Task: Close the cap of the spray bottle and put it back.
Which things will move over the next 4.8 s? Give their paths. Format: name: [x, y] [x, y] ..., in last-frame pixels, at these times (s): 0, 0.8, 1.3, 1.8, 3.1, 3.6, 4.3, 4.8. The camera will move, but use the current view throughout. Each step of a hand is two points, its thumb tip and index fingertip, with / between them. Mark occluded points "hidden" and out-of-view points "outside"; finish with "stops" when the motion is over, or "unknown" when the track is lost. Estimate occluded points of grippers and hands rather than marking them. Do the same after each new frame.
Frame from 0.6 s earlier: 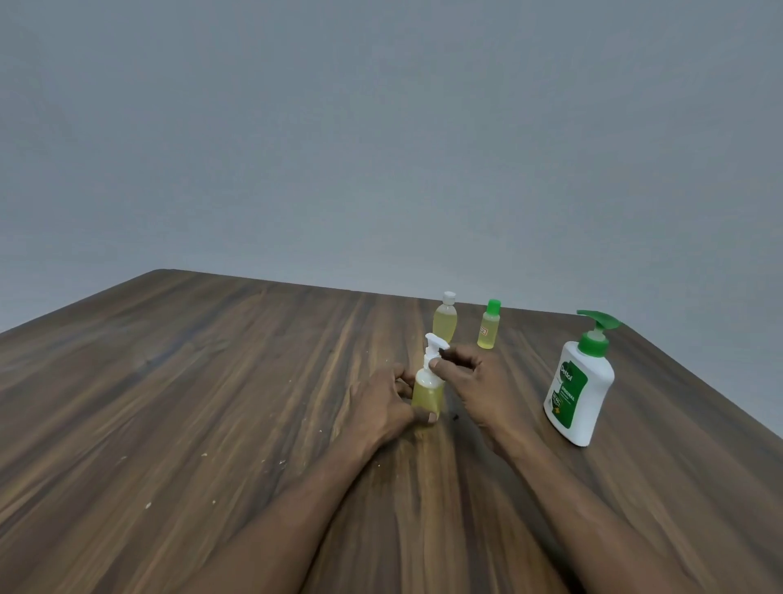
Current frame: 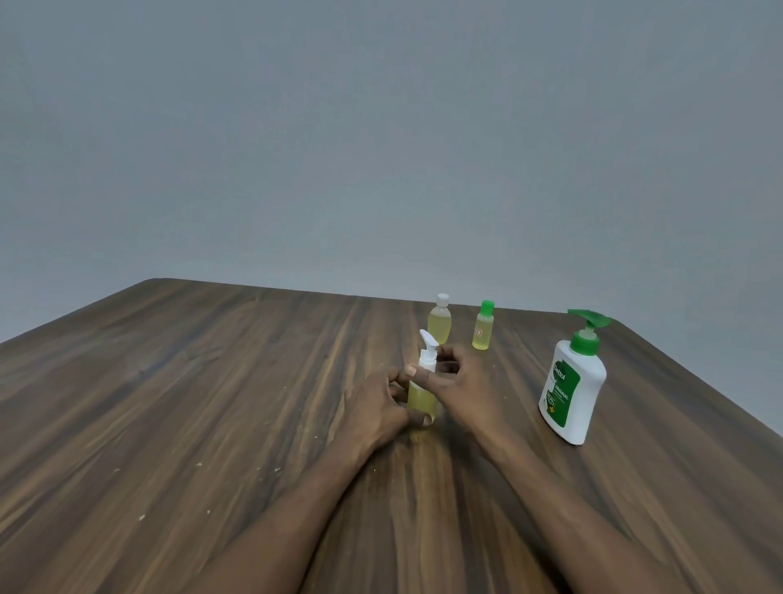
small clear pump bottle with yellow liquid: [423, 385] [424, 388] [423, 386] [424, 388] [427, 389] [431, 390] [430, 389] [411, 332]
left hand: [431, 420]/[416, 386] [434, 420]/[411, 393] [432, 418]/[415, 393] [431, 418]/[415, 393] [436, 419]/[413, 397] [430, 411]/[428, 381] [435, 410]/[429, 387] [416, 358]/[407, 341]
right hand: [411, 365]/[427, 353] [425, 366]/[426, 348] [417, 365]/[430, 358] [421, 363]/[431, 359] [420, 365]/[427, 355] [425, 367]/[428, 361] [425, 370]/[425, 360] [502, 408]/[500, 417]

